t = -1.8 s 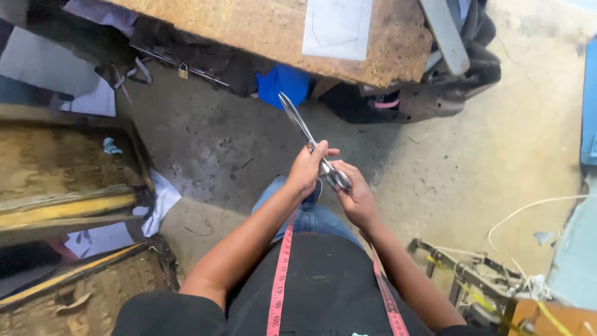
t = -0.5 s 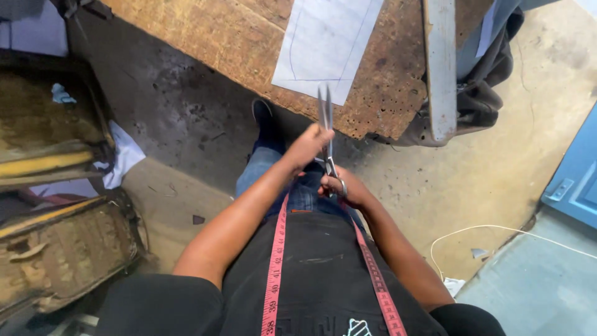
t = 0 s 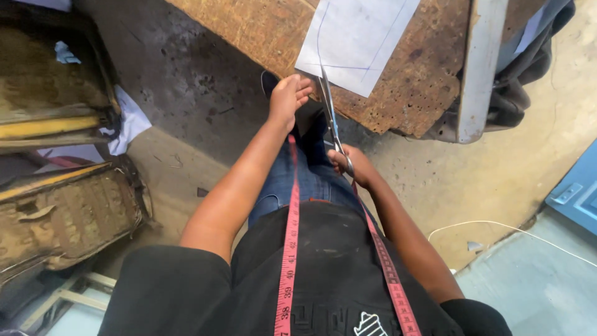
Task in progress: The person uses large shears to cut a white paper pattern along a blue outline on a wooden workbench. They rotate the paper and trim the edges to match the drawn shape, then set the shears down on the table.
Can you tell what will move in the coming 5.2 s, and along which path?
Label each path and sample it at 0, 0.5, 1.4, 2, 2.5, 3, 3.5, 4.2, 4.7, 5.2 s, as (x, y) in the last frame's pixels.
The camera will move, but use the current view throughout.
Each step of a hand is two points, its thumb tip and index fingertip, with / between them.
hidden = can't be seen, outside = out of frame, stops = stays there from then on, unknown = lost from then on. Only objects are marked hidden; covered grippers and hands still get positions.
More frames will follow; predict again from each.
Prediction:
large metal shears: (334, 126) (330, 120) (326, 125) (324, 117) (323, 115) (320, 112) (315, 106) (311, 102) (306, 103) (299, 101)
white paper pattern with blue outline: (356, 37) (353, 43) (350, 47) (350, 47) (349, 46) (350, 47) (350, 46) (351, 46) (346, 47) (347, 42)
left hand: (298, 81)/(300, 78) (312, 76)/(312, 85) (310, 78)/(309, 87) (311, 77)/(310, 87) (309, 76)/(307, 87) (309, 76)/(306, 87) (307, 78)/(304, 88) (305, 80)/(301, 89) (300, 86)/(296, 94) (296, 88)/(290, 95)
right hand: (329, 157)/(333, 165) (322, 149)/(334, 158) (324, 151)/(331, 159) (320, 144)/(328, 151) (318, 144)/(327, 153) (314, 139)/(322, 148) (306, 135)/(315, 144) (300, 133)/(307, 143) (294, 134)/(299, 143) (284, 130)/(288, 141)

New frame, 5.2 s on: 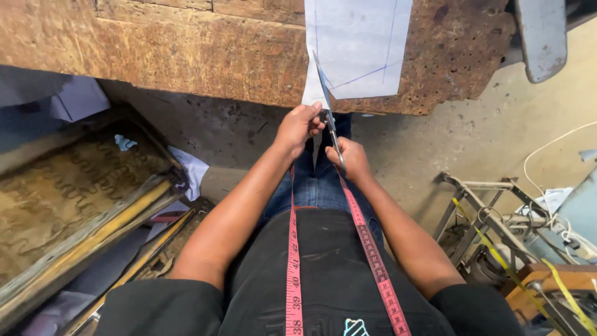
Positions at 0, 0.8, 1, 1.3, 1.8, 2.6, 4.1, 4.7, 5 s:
large metal shears: (328, 112) (319, 109) (318, 103) (318, 99) (315, 93) (312, 82) (308, 57) (307, 41) (306, 38)
white paper pattern with blue outline: (356, 39) (352, 36) (353, 32) (354, 31) (351, 30) (351, 21) (354, 7) outside outside
left hand: (320, 104)/(318, 113) (317, 109)/(314, 117) (316, 110)/(313, 119) (314, 111)/(310, 120) (311, 113)/(306, 123) (307, 116)/(300, 126) (299, 122)/(291, 132) (295, 125)/(289, 135) (293, 125)/(287, 136)
right hand: (325, 148)/(334, 155) (312, 144)/(319, 154) (309, 140)/(316, 149) (308, 135)/(316, 145) (306, 132)/(312, 141) (305, 121)/(309, 128) (301, 92)/(308, 103) (300, 81)/(304, 94) (297, 81)/(302, 94)

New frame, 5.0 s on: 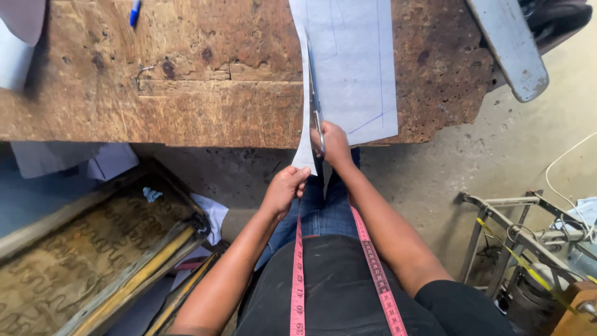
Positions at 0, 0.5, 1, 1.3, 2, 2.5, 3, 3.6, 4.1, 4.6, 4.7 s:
large metal shears: (314, 95) (314, 82) (313, 71) (312, 71) (374, 169) (423, 182) (429, 188) (342, 191) (328, 162) (335, 155) (336, 154)
white paper pattern with blue outline: (351, 53) (352, 52) (351, 49) (350, 48) (353, 54) (348, 65) (342, 43) (339, 17) (336, 20) (339, 31) (338, 32)
left hand: (309, 168)/(305, 178) (308, 170)/(304, 181) (306, 169)/(301, 180) (304, 169)/(300, 180) (306, 161)/(304, 160) (340, 140)/(338, 139) (344, 112)/(340, 118) (351, 127)/(342, 132) (350, 128)/(340, 140) (355, 132)/(350, 139) (355, 132)/(349, 138)
right hand: (310, 130)/(315, 140) (306, 119)/(313, 130) (303, 107)/(311, 117) (306, 108)/(312, 117) (369, 199)/(373, 202) (415, 209)/(418, 213) (413, 215)/(412, 218) (325, 214)/(322, 216) (301, 171)/(297, 176) (306, 163)/(303, 171) (306, 163)/(304, 170)

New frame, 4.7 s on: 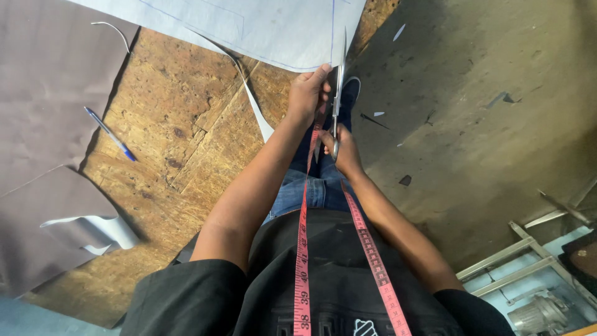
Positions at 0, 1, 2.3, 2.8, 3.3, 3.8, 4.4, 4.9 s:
large metal shears: (337, 100) (336, 102) (337, 88) (338, 90) (338, 83) (338, 75) stops
left hand: (327, 68)/(331, 77) (326, 68)/(330, 75) (327, 68)/(331, 77) (327, 69)/(331, 77) (328, 67)/(328, 85) (328, 67)/(324, 90) stops
right hand: (319, 132)/(325, 138) (321, 132)/(327, 144) (319, 120)/(326, 131) (320, 120)/(327, 133) (320, 116)/(327, 126) (324, 108)/(328, 119) (323, 106)/(327, 114) (326, 104)/(331, 114)

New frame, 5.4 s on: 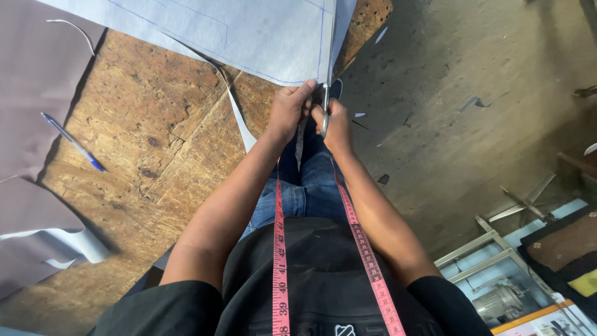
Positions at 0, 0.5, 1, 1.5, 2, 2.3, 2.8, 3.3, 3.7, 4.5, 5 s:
large metal shears: (327, 77) (328, 74) (330, 71) (365, 89) (360, 99) (365, 116) (325, 155) (295, 129) (297, 120) (290, 127) (291, 129)
white paper pattern with blue outline: (208, 19) (206, 12) (205, 13) (204, 21) (201, 74) (179, 142) (179, 142) (179, 142) (179, 148) (182, 155) (181, 157)
left hand: (314, 79)/(311, 104) (314, 81)/(311, 105) (314, 81)/(311, 105) (305, 106)/(302, 123) (226, 202)/(223, 200) (121, 241)/(110, 241) (258, 146)/(256, 140) (254, 111)/(259, 104) (245, 108)/(255, 110) (239, 114)/(253, 116) (237, 117)/(252, 118)
right hand: (313, 107)/(317, 115) (313, 109)/(317, 116) (315, 105)/(321, 116) (349, 127)/(359, 139) (354, 134)/(364, 141) (370, 148)/(380, 151) (340, 178)/(352, 177) (308, 157)/(323, 154) (314, 151)/(324, 149) (308, 156)/(320, 155) (309, 155)/(322, 156)

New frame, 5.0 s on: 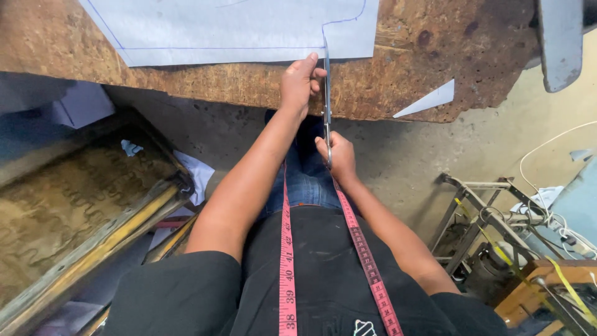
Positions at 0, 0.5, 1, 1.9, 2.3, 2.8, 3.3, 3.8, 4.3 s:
white paper pattern with blue outline: (231, 19) (230, 18) (231, 18) (229, 19) (227, 13) (225, 9) (237, 21) (234, 23) (252, 32)
left hand: (314, 54)/(318, 68) (314, 54)/(318, 68) (314, 54)/(319, 68) (313, 54)/(318, 68) (316, 63)/(316, 66) (287, 36)/(284, 10) (298, 44)/(312, 38) (306, 43)/(314, 38) (307, 69)/(322, 50)

